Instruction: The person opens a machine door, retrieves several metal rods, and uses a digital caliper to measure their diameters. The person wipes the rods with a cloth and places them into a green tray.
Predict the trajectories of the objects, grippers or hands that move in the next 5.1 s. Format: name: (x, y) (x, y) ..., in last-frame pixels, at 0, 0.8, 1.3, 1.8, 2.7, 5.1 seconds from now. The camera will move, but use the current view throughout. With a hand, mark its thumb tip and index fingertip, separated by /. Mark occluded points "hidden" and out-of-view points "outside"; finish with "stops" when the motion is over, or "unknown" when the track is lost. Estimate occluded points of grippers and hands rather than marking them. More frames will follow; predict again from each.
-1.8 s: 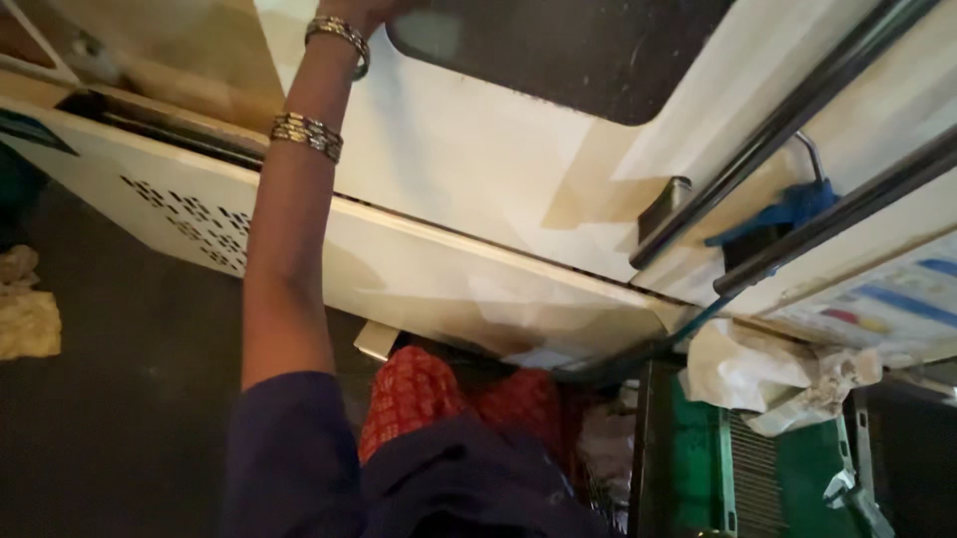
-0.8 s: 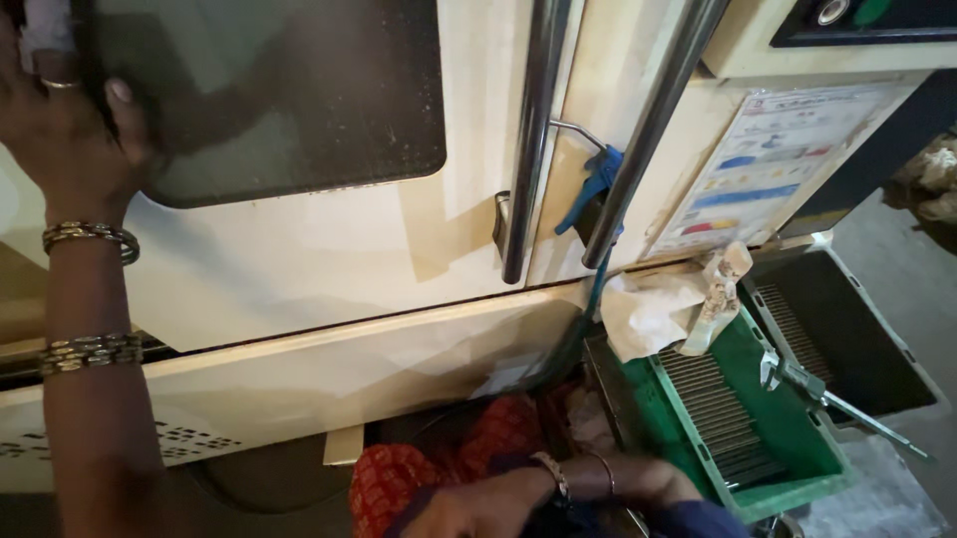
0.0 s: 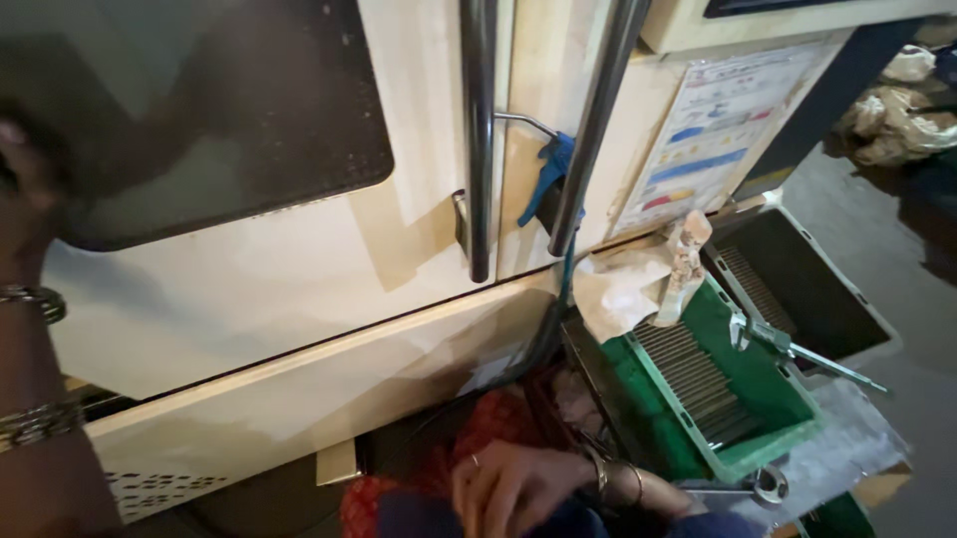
left hand: (36, 121)/(48, 121) (27, 125)/(24, 95) (14, 114)/(35, 99) (9, 133)/outside (14, 144)/outside unknown
right hand: (553, 529)/(537, 533) (499, 502)/(471, 483) (453, 183)/(460, 155) (533, 489)/(536, 440) (549, 490)/(539, 462) (329, 405)/(312, 369)

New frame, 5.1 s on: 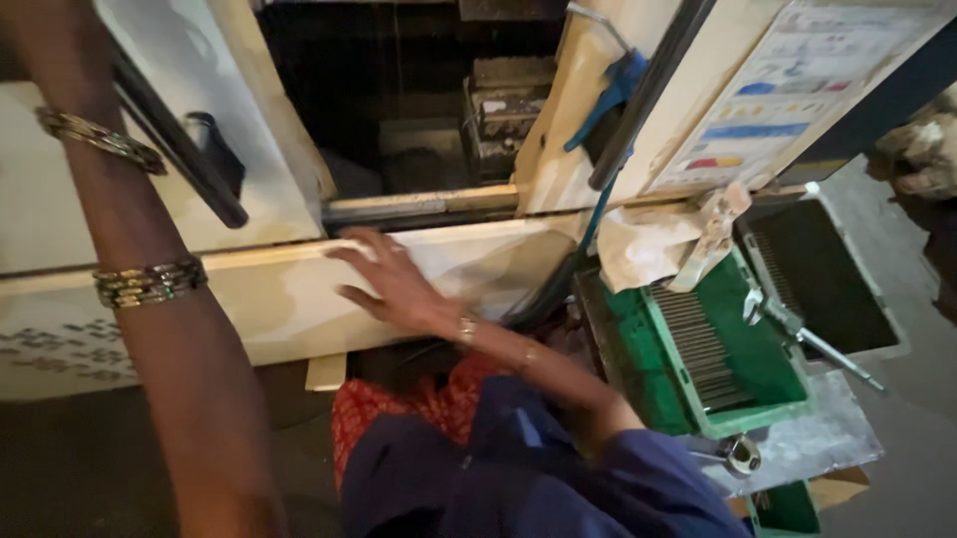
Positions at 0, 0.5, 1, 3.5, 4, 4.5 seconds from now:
blue air blow gun: (615, 93) (615, 93) (615, 93) (615, 93) (891, 69) outside
right hand: (342, 290)/(332, 251) (399, 269)/(391, 244) outside (627, 132)/(635, 106) (735, 141)/(742, 90) outside/(366, 1)

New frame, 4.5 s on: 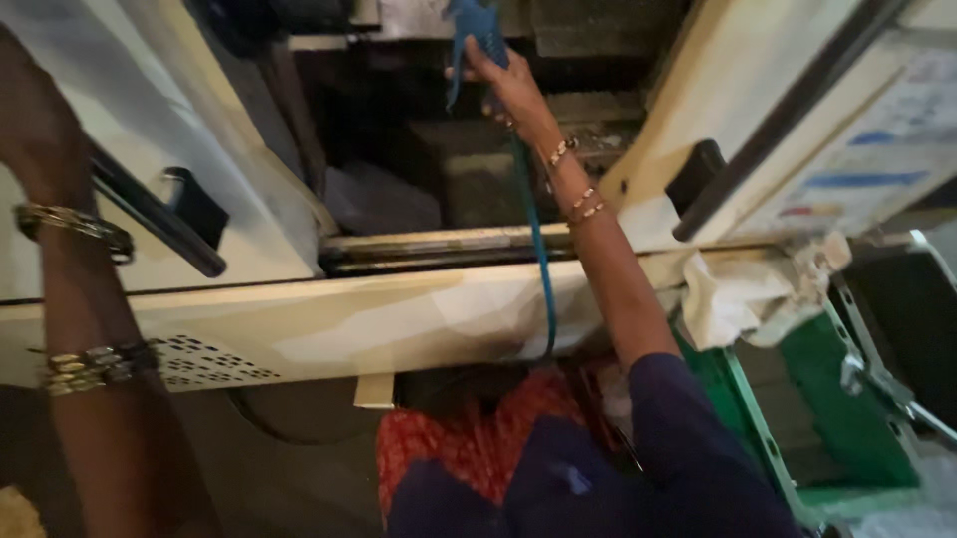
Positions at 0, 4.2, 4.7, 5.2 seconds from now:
blue air blow gun: (476, 33) (711, 148) stops
thin steel rod: hidden (613, 278) (574, 254) (502, 145)
right hand: (465, 36)/(461, 56) (628, 270)/(618, 247) (574, 261)/(561, 231) (491, 136)/(506, 104)

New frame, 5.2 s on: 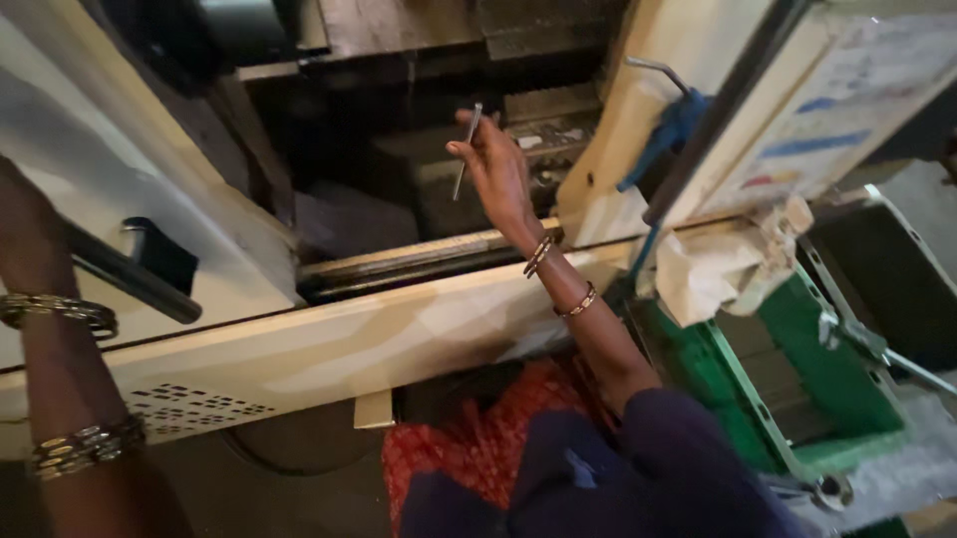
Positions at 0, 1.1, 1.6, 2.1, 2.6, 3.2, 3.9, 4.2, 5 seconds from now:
thin steel rod: (467, 151) outside outside outside outside outside outside outside hidden
left hand: outside/(17, 124) outside outside outside outside outside outside outside unknown
right hand: (454, 144)/(465, 110) outside outside outside outside outside outside outside (900, 98)/(931, 77)

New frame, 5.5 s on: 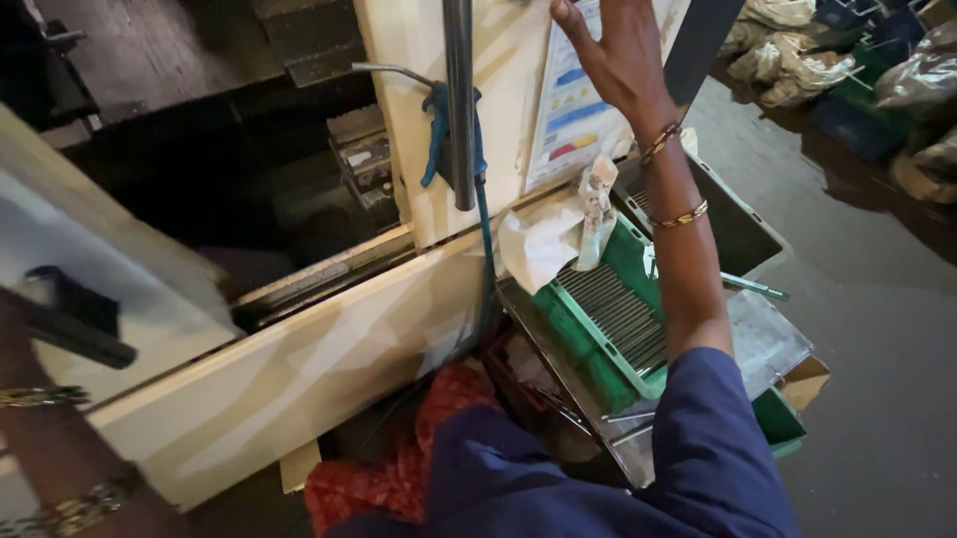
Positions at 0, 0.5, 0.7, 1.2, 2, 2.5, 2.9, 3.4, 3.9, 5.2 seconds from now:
cream sliding machine door with window: outside (127, 219) (141, 226) (181, 206) (184, 204) (164, 203) stops

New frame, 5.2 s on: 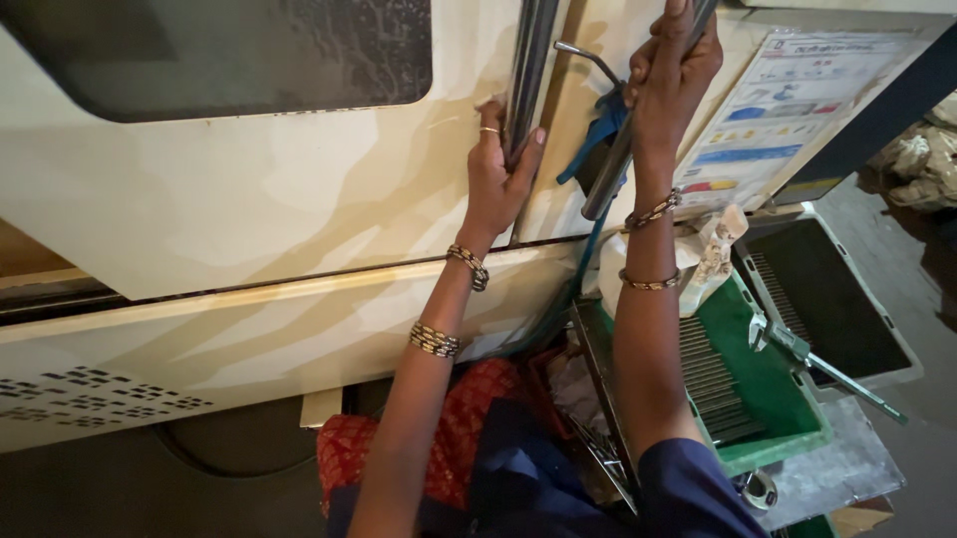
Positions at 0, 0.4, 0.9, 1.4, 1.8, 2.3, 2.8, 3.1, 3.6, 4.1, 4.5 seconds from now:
right hand: (684, 12)/(660, 37) (682, 16)/(657, 44) (678, 18)/(657, 39) (671, 22)/(655, 45) (665, 25)/(654, 49) (663, 29)/(653, 53) (665, 33)/(655, 55) (661, 31)/(653, 54) (660, 36)/(652, 55) stops

